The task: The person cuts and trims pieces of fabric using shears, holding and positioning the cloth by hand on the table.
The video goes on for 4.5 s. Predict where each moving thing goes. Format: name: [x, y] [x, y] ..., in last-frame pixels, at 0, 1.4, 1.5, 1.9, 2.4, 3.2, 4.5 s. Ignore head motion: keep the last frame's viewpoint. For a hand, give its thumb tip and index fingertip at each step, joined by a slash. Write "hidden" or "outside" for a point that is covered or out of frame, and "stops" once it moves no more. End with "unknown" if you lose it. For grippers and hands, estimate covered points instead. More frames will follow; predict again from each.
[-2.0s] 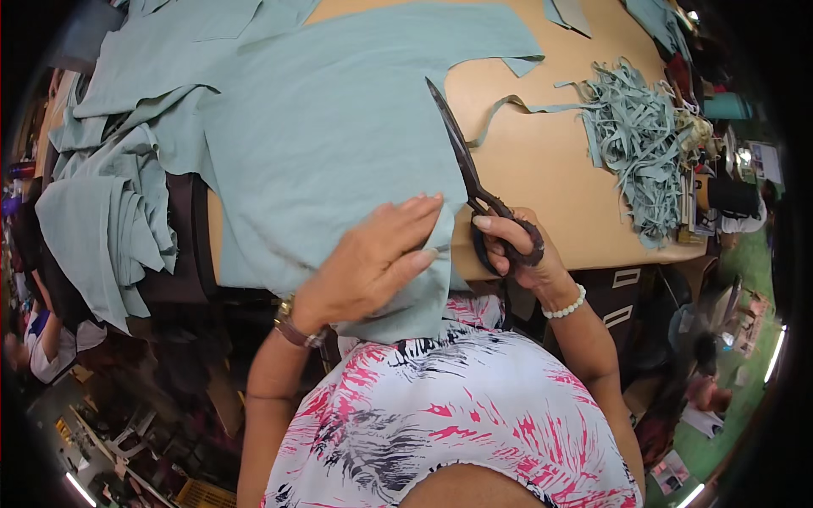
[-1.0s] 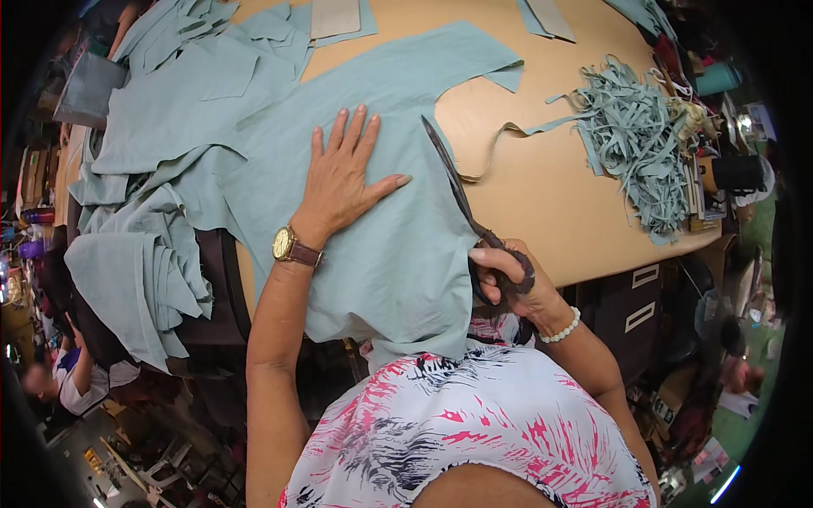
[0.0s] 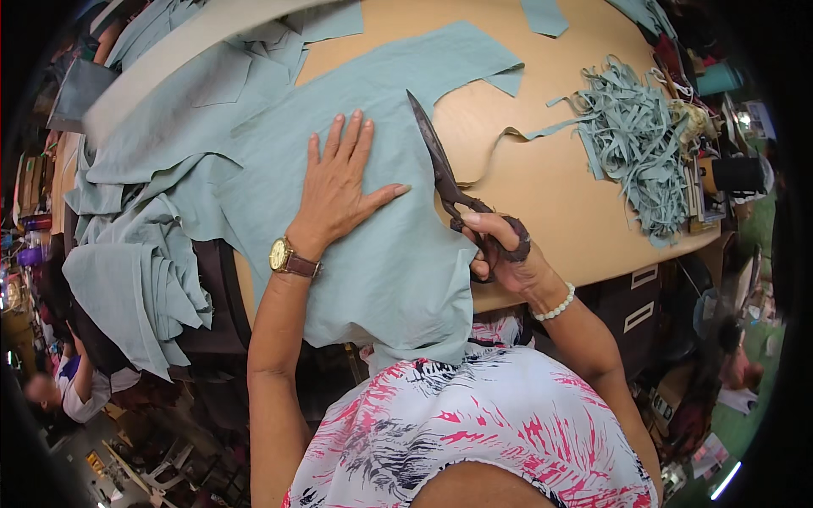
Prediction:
large black tailor's shears: [450, 190] [439, 203] [439, 204] [442, 208] [448, 206] [442, 200] [433, 201]
light teal fabric garment panel: [379, 218] [377, 209] [378, 210] [379, 201] [384, 215] [392, 218] [406, 234]
left hand: [399, 188]/[368, 121] [403, 169]/[376, 129] [401, 165]/[375, 126] [401, 130]/[393, 83] [405, 127]/[388, 84] [407, 131]/[385, 90] [396, 151]/[381, 116]
right hand: [475, 214]/[476, 237] [440, 235]/[441, 241] [440, 235]/[441, 239] [442, 238]/[440, 242] [447, 234]/[446, 239] [442, 223]/[446, 230] [437, 219]/[448, 239]

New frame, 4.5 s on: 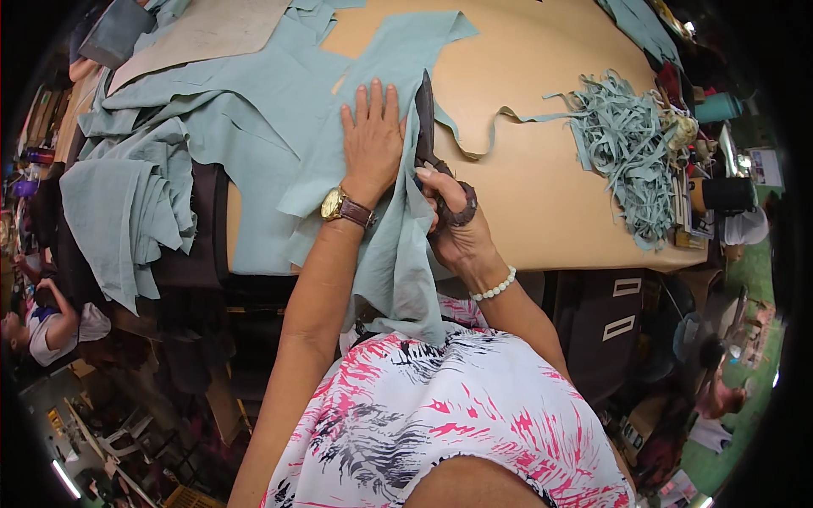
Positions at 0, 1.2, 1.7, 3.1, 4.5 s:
large black tailor's shears: [427, 152] [432, 138] [431, 146] [426, 134] [427, 124]
light teal fabric garment panel: [396, 197] [382, 180] [387, 188] [395, 198] [399, 204]
left hand: [399, 119]/[390, 85] [408, 95]/[398, 57] [407, 97]/[394, 64] [417, 107]/[395, 73] [419, 110]/[398, 78]
right hand: [428, 168]/[436, 191] [448, 158]/[443, 187] [437, 166]/[439, 192] [436, 152]/[432, 179] [435, 135]/[430, 163]

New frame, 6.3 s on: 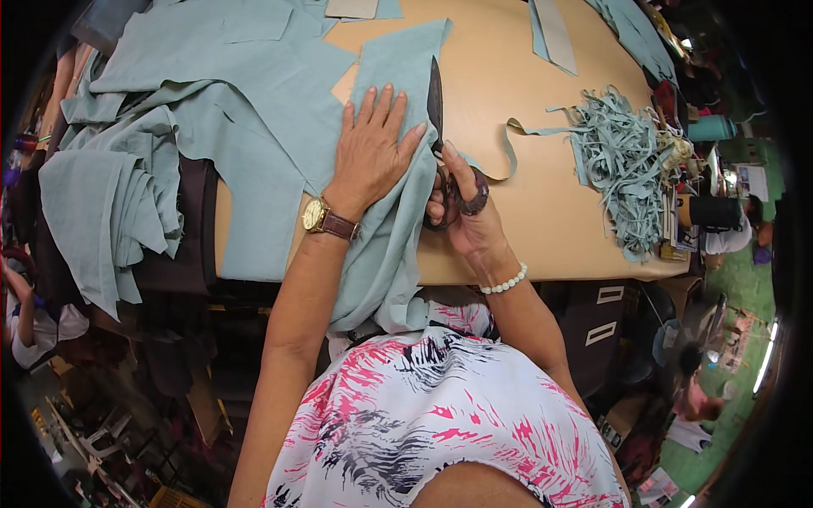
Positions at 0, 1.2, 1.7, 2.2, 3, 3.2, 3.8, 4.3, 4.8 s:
large black tailor's shears: [437, 137] [492, 133] [492, 157] [463, 189] [477, 153] [478, 154] [477, 163] [481, 169] [480, 173]
light teal fabric garment panel: [394, 218] [364, 138] [389, 133] [381, 156] [395, 141] [398, 144] [396, 154] [394, 161] [383, 159]
left hand: [418, 131]/[400, 94] [364, 4]/[369, 12] [425, 54]/[426, 7] [415, 81]/[391, 34] [432, 92]/[410, 9] [436, 97]/[415, 12] [436, 100]/[418, 12] [440, 106]/[422, 12] unknown
right hand: [452, 146]/[436, 174] [510, 187]/[509, 212] [503, 205]/[498, 221] [481, 240]/[470, 251] [516, 223]/[478, 230] [506, 219]/[476, 231] [487, 224]/[478, 238] [505, 238]/[477, 246] [487, 233]/[478, 244]

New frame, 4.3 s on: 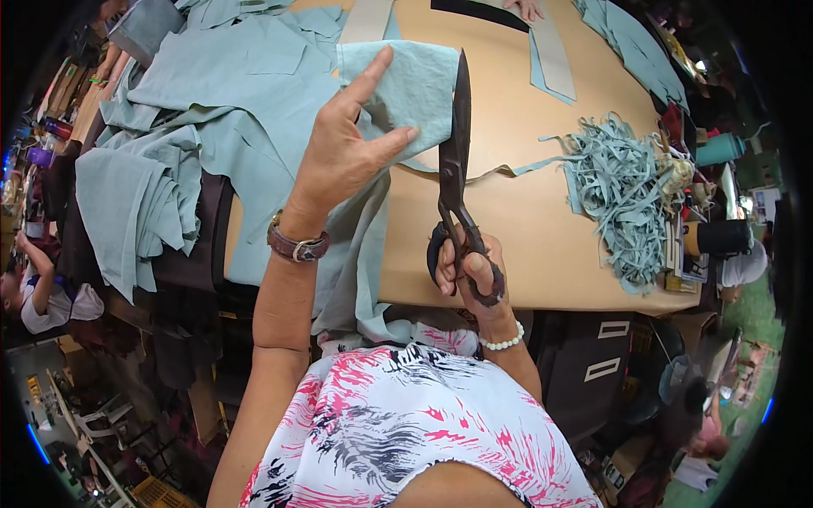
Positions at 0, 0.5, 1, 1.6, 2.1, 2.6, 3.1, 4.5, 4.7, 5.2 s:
large black tailor's shears: [452, 193] [454, 199] [457, 210] [451, 229] [454, 237] [462, 217] [468, 209] [474, 217] [475, 213] [508, 137]
light teal fabric garment panel: [371, 184] [363, 182] [355, 181] [365, 180] [369, 184] hidden hidden [407, 157] [405, 165] [331, 201]
right hand: [469, 256]/[451, 266] [455, 252]/[452, 264] [444, 262]/[454, 272] [437, 293]/[446, 292] [466, 310]/[455, 306] [466, 296]/[452, 290] [470, 287]/[450, 276] [457, 285]/[453, 288] [462, 276]/[454, 279] [493, 179]/[512, 193]

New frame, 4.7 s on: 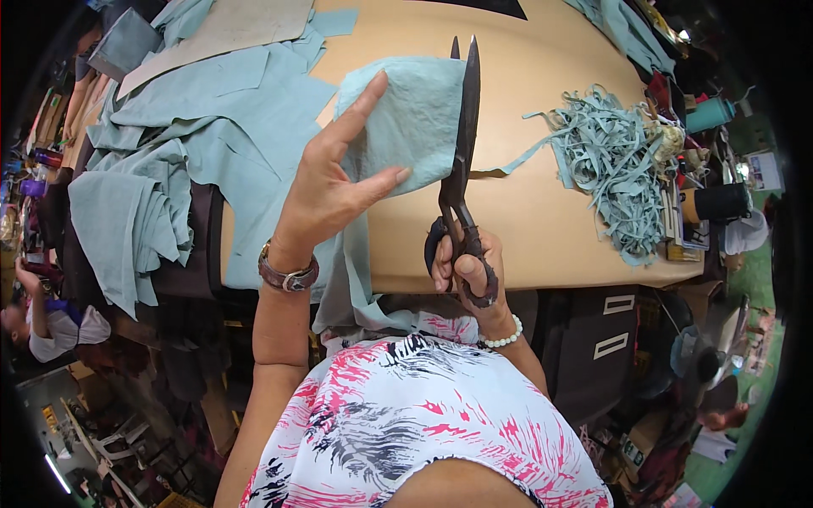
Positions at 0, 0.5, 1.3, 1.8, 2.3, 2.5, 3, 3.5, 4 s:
large black tailor's shears: [453, 190] [485, 115] [444, 66] [448, 62] [471, 117] [490, 172] [520, 264] [510, 262] [507, 258]
light teal fabric garment panel: [381, 152] [315, 197] [327, 200] [337, 189] [370, 193] [367, 201] [373, 204] [381, 206] [382, 211]
left hand: [400, 171]/[382, 78] [283, 153]/[271, 92] [266, 161]/[274, 120] [318, 158]/[321, 125] [397, 174]/[411, 145] [398, 180]/[412, 155] [404, 186]/[422, 164] [408, 194]/[430, 168] [409, 201]/[432, 173]
right hand: [452, 258]/[445, 263] [477, 159]/[498, 172] [601, 117]/[598, 115] [449, 104]/[454, 99] [464, 156]/[488, 149] [497, 222]/[516, 211] [524, 331]/[539, 325] [530, 340]/[539, 320] [528, 340]/[538, 316]

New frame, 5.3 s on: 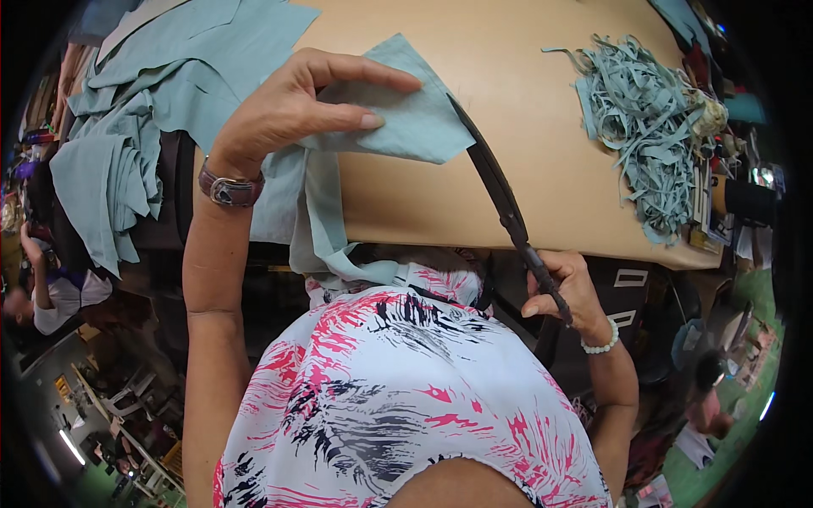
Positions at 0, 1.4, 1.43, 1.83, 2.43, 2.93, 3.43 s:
large black tailor's shears: [512, 222] [503, 220] [503, 221] [505, 222] [493, 208] [490, 202] [528, 77]
light teal fabric garment panel: [362, 140] [381, 156] [382, 156] [382, 156] [380, 172] [384, 170] [320, 170]
left hand: [377, 127]/[411, 88] [392, 149]/[432, 116] [393, 148]/[433, 116] [398, 152]/[429, 114] [392, 161]/[433, 129] [390, 168]/[429, 131] [306, 127]/[310, 113]
right hand: [516, 319]/[541, 293] [508, 315]/[526, 289] [508, 314]/[526, 289] [503, 309]/[529, 294] [499, 305]/[517, 277] [487, 289]/[513, 273] [537, 136]/[554, 136]

